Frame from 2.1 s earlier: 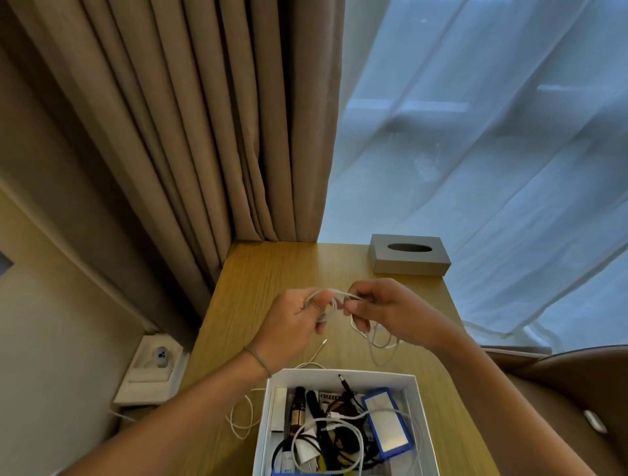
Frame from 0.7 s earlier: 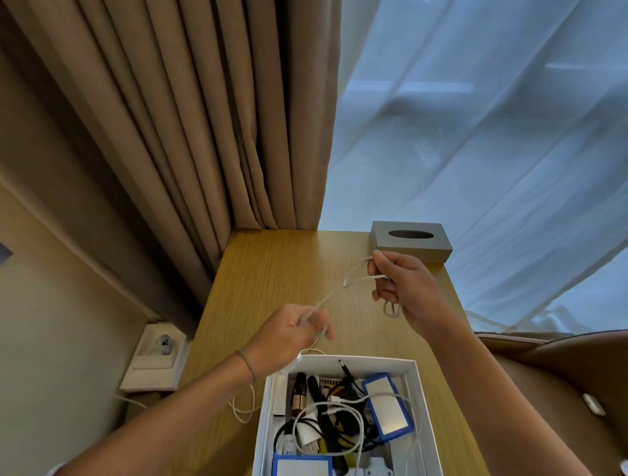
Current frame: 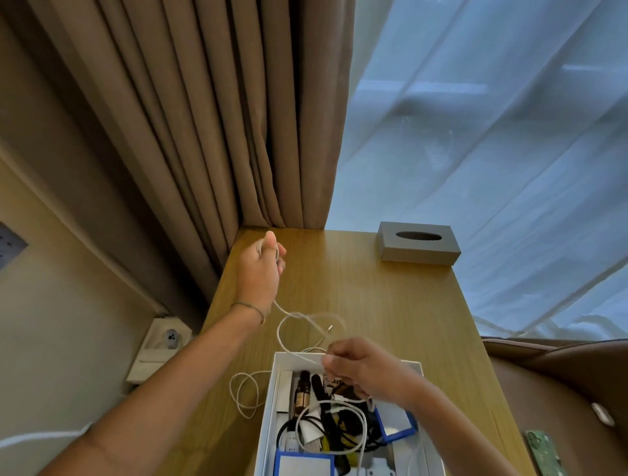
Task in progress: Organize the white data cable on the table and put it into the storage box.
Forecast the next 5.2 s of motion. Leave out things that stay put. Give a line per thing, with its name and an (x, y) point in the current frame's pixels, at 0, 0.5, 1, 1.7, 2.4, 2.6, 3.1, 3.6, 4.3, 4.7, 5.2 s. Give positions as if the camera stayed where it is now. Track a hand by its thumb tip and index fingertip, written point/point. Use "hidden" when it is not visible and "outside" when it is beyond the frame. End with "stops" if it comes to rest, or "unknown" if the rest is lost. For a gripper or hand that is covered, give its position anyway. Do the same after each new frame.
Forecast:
white data cable: (280, 299) (309, 326) (267, 289) (305, 315) (294, 293) (286, 286) (277, 267) (343, 318) (347, 403) (346, 417) (344, 423)
left hand: (268, 231)/(283, 256) (310, 308)/(300, 344) (250, 253)/(280, 258) (306, 266)/(303, 292) (283, 260)/(309, 268) (270, 252)/(293, 263) (280, 245)/(284, 255) (343, 306)/(353, 325) (348, 410)/(339, 393) (342, 428)/(334, 400) (339, 428)/(342, 410)
right hand: (322, 357)/(329, 379) (429, 235)/(421, 245) (385, 273)/(375, 279) (327, 328)/(325, 343) (324, 322)/(324, 341) (323, 318)/(318, 311) (309, 326)/(307, 347) (335, 304)/(338, 312) (373, 366)/(370, 373) (384, 389)/(376, 393) outside

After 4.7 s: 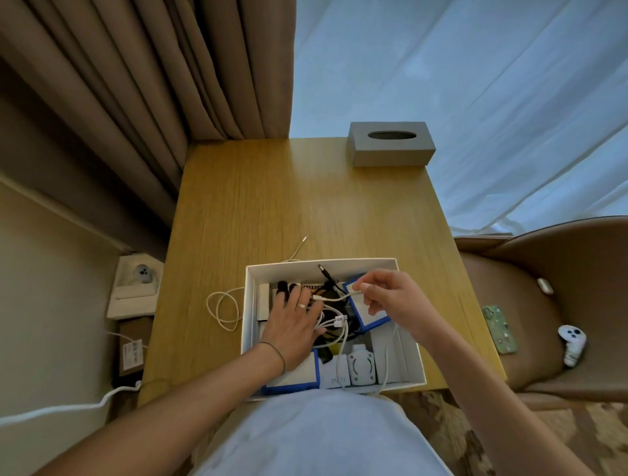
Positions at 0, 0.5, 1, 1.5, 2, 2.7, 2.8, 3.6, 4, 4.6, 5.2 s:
white data cable: (326, 316) (325, 321) (311, 326) (314, 330) (299, 333) stops
thin off-white data cable: (225, 306) (225, 306) (225, 306) (225, 306) (225, 306) (281, 258) (285, 258) (273, 238) (234, 213) (210, 176) (247, 199)
left hand: (323, 326)/(314, 303) (320, 326)/(322, 311) (300, 303)/(308, 297) (313, 323)/(319, 321) (265, 270)/(277, 269) (278, 255)/(277, 256) (278, 262)/(272, 263) (266, 223)/(270, 235) (228, 175)/(236, 192) (155, 112)/(178, 130) (273, 203)/(267, 225)
right hand: (361, 285)/(353, 290) (364, 379)/(351, 376) (349, 371)/(356, 370) (354, 367)/(358, 361) (343, 277)/(334, 284) (305, 225)/(297, 230) (309, 229)/(297, 233) (295, 211)/(278, 209) (255, 185)/(257, 207) (213, 195)/(206, 222) (258, 169)/(272, 190)

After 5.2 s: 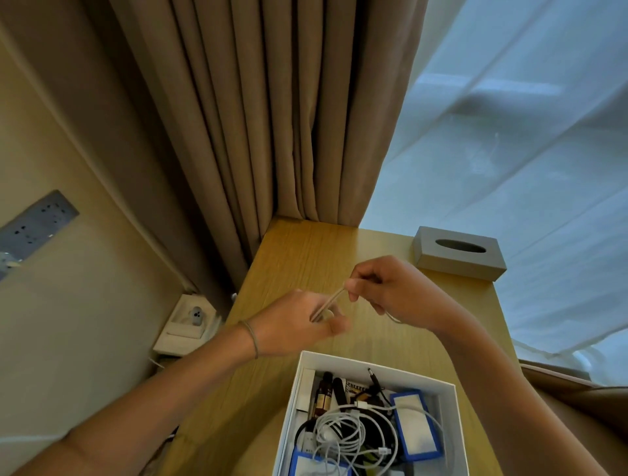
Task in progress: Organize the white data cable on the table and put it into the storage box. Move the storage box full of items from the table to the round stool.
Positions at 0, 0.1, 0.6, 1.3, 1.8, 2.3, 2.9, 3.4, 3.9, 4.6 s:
thin off-white data cable: (329, 303) (331, 297) (309, 297) (360, 348) (363, 385) (374, 406) (371, 407) outside stops
white storage box of items: (373, 430) (373, 430) (373, 430) (373, 430) (373, 430) (373, 430) (373, 430) (373, 430) (367, 446) (401, 416)
left hand: (351, 315)/(338, 327) (350, 304)/(346, 329) (295, 255)/(315, 279) (361, 327)/(361, 357) (380, 387)/(371, 406) (378, 419)/(365, 399) (380, 429)/(378, 405) (326, 384)/(335, 370) (288, 415)/(289, 409) (326, 366)/(326, 357)
right hand: (344, 281)/(352, 300) (345, 272)/(353, 294) (320, 319)/(321, 346) (357, 347)/(362, 362) (399, 379)/(384, 383) (419, 432)/(403, 434) (421, 443)/(405, 442) (442, 428)/(444, 455) (451, 461)/(451, 448) (496, 449)/(492, 455)

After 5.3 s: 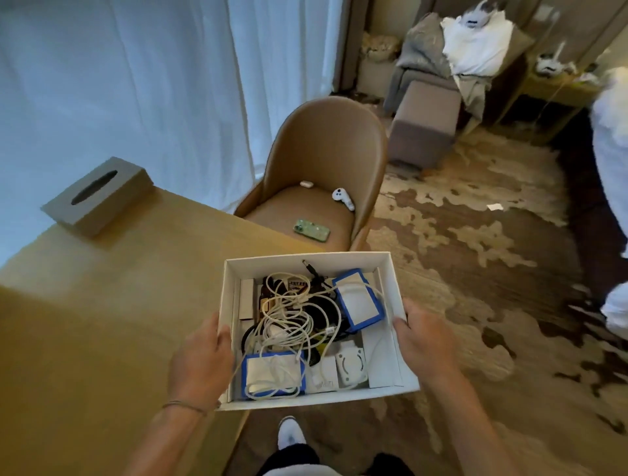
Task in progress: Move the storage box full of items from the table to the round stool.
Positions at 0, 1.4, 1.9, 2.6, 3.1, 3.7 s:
white storage box of items: (314, 330) outside hidden hidden hidden hidden
left hand: (225, 325)/(231, 324) outside outside unknown

